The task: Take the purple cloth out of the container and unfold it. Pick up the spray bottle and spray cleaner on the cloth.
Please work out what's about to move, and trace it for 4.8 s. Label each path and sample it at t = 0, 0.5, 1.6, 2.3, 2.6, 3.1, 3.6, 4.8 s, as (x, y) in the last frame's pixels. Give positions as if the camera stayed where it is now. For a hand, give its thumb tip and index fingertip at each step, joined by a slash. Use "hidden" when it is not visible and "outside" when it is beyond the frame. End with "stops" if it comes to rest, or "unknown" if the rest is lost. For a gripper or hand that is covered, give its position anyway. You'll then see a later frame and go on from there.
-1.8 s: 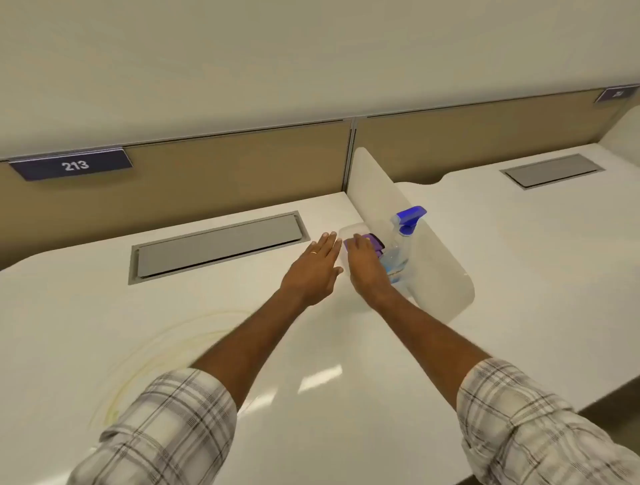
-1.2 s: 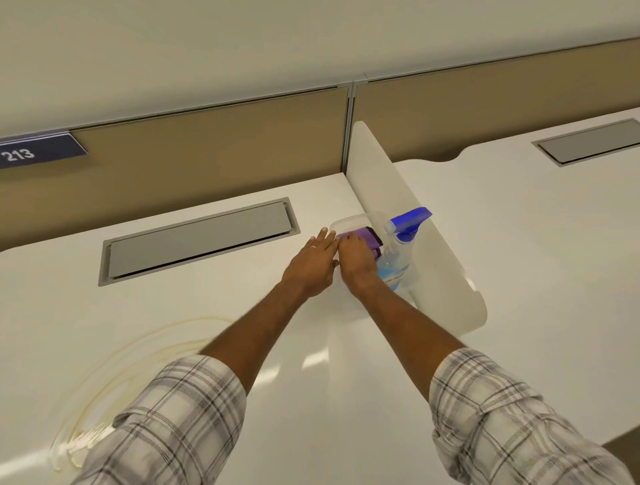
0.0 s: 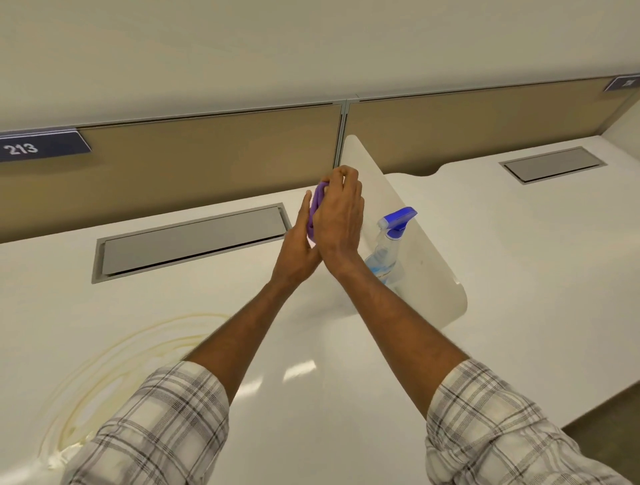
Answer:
purple cloth with black trim: (317, 208) (267, 218) (106, 409) outside (57, 439) (123, 389) (136, 357) (42, 356)
spray bottle with blue nozzle: (386, 250) (386, 250) (386, 250) (386, 250) (386, 250) (386, 250) (379, 255) (188, 455)
left hand: (330, 232)/(311, 198) (247, 227)/(253, 217) (108, 371)/(113, 363) outside (27, 410)/(60, 387) (135, 345)/(151, 341) (131, 311)/(148, 306) (33, 298)/(71, 283)
right hand: (319, 190)/(339, 175) (300, 173)/(293, 167) (85, 377)/(86, 337) outside (98, 380)/(98, 354) (380, 266)/(389, 266) (375, 234)/(377, 222) (60, 449)/(111, 436)

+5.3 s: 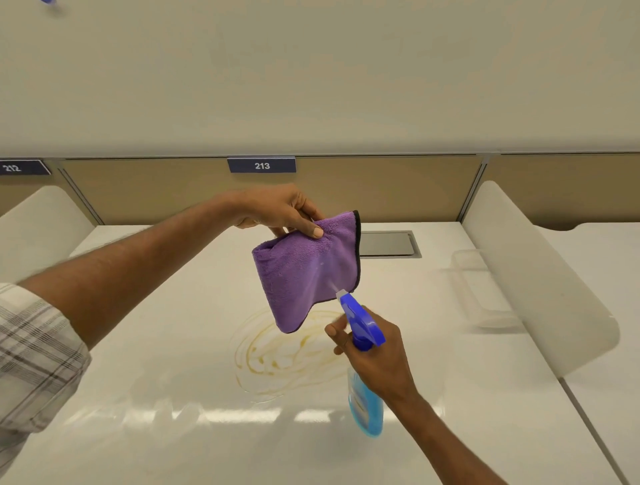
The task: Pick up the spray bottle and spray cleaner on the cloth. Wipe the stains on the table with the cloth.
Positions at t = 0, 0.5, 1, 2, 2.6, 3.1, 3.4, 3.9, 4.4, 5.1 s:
purple cloth with black trim: (308, 268) (319, 273) (331, 280) (364, 315) (384, 332) (360, 376) (365, 376) (370, 297) (352, 384) (319, 399)
spray bottle with blue nozzle: (365, 375) (440, 357) (523, 340) (520, 357) stops
left hand: (319, 234)/(329, 235) (332, 240)/(340, 241) (342, 249)/(349, 248) (363, 260)/(374, 266) (224, 325)/(221, 313) (190, 373)/(185, 353) (189, 372)/(186, 354) (188, 370)/(185, 352) stops
right hand: (332, 327)/(342, 332) (434, 319)/(444, 304) (533, 315)/(534, 290) (387, 314)/(379, 329) (391, 326)/(385, 328) (318, 389)/(325, 355) (330, 391)/(335, 354) (343, 290)/(357, 275) (325, 411)/(320, 372) (295, 431)/(284, 391)

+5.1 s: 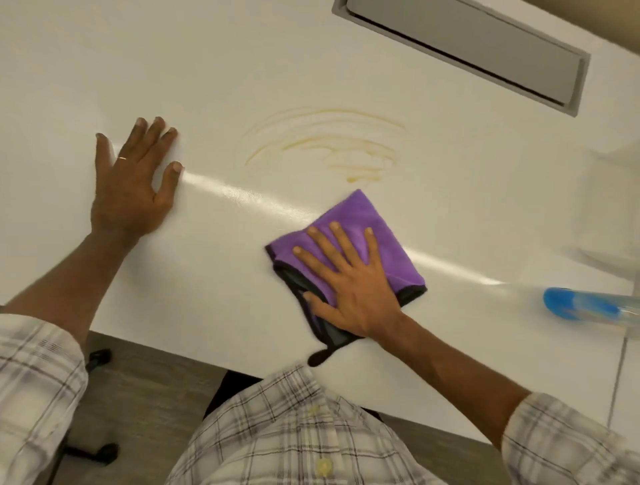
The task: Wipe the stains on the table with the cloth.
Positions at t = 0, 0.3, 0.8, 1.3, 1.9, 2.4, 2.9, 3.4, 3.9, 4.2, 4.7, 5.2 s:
purple cloth with black trim: (346, 268) (420, 185) (389, 282) (346, 105) (398, 218) (274, 171) (430, 270) (407, 171) (258, 177) (368, 109) (397, 286) (494, 233)
left hand: (171, 162)/(166, 129) (170, 162)/(165, 129) (170, 163)/(165, 129) (172, 161)/(167, 128) (173, 165)/(175, 128) (174, 164)/(176, 127) (179, 164)/(179, 130) (183, 168)/(180, 130) (171, 165)/(174, 127) (177, 169)/(177, 130) (176, 165)/(178, 130) (175, 166)/(173, 126)
right hand: (306, 290)/(303, 242) (384, 176)/(405, 143) (350, 279)/(367, 237) (298, 97)/(324, 65) (353, 220)/(373, 178) (226, 170)/(245, 128) (395, 248)/(428, 222) (364, 161)/(387, 126) (211, 188)/(217, 142) (328, 92)/(355, 64) (360, 267)/(392, 236) (465, 204)/(504, 189)

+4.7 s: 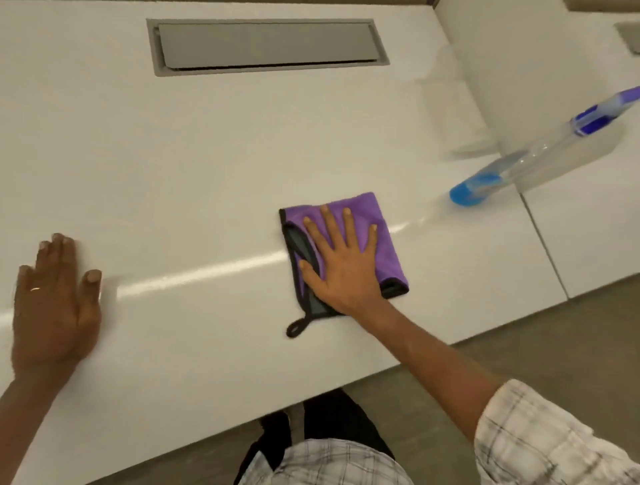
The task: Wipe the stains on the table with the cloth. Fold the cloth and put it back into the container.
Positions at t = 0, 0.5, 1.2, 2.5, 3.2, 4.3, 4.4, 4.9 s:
purple cloth with black trim: (342, 256) (386, 173) (199, 237) (290, 235) (234, 270) (266, 237) (264, 258) hidden
left hand: (85, 277)/(68, 245) (83, 277)/(59, 242) (94, 276)/(68, 245) (93, 274)/(72, 242) (85, 274)/(72, 244) (231, 197)/(238, 198) (230, 226)/(228, 220) unknown
right hand: (303, 260)/(314, 221) (352, 165)/(373, 138) (167, 273)/(148, 228) (250, 240)/(268, 201) (179, 274)/(174, 260) (306, 204)/(286, 209) (298, 240)/(284, 224) unknown

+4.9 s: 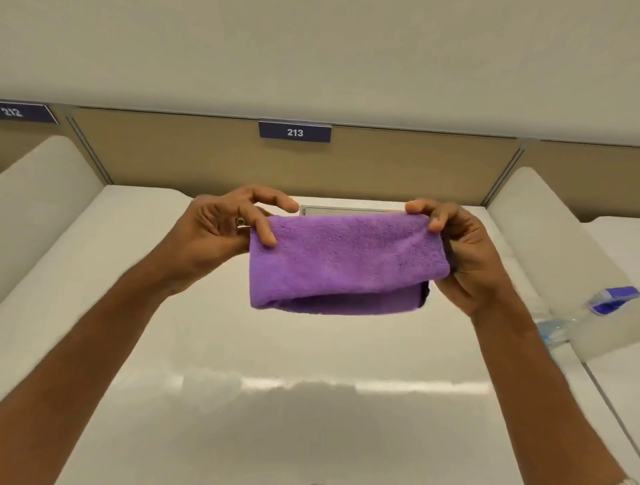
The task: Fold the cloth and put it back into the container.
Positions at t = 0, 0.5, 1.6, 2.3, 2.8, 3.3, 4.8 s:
purple cloth with black trim: (347, 262) (314, 281) (343, 304) (416, 320) (409, 297) (425, 299) (518, 254)
left hand: (272, 228)/(277, 233) (254, 255)/(261, 260) (330, 288)/(346, 284) (408, 322)/(404, 284) (390, 276)/(388, 271) (423, 290)/(405, 274) (511, 251)/(507, 241)
right hand: (408, 234)/(429, 218) (373, 263)/(366, 244) (443, 272)/(434, 263) (424, 326)/(411, 281) (430, 296)/(428, 283) (438, 302)/(456, 302) (531, 264)/(537, 257)

